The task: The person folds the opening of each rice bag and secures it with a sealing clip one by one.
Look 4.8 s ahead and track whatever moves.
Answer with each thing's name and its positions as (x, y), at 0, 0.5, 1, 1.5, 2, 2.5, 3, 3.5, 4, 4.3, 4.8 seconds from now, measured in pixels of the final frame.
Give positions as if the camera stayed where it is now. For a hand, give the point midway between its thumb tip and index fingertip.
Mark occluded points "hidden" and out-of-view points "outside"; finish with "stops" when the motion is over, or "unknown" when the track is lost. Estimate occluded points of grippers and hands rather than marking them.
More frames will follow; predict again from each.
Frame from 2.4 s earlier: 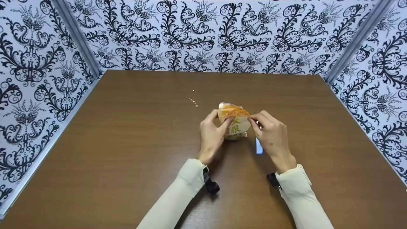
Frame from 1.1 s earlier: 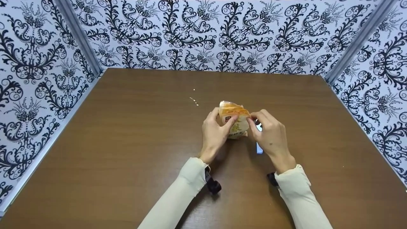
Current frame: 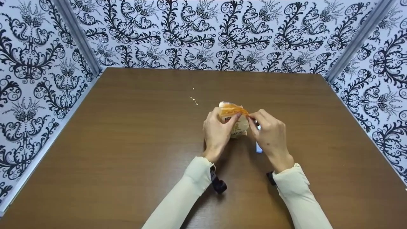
right hand: (250, 119) (251, 119) (250, 119) (246, 114) stops

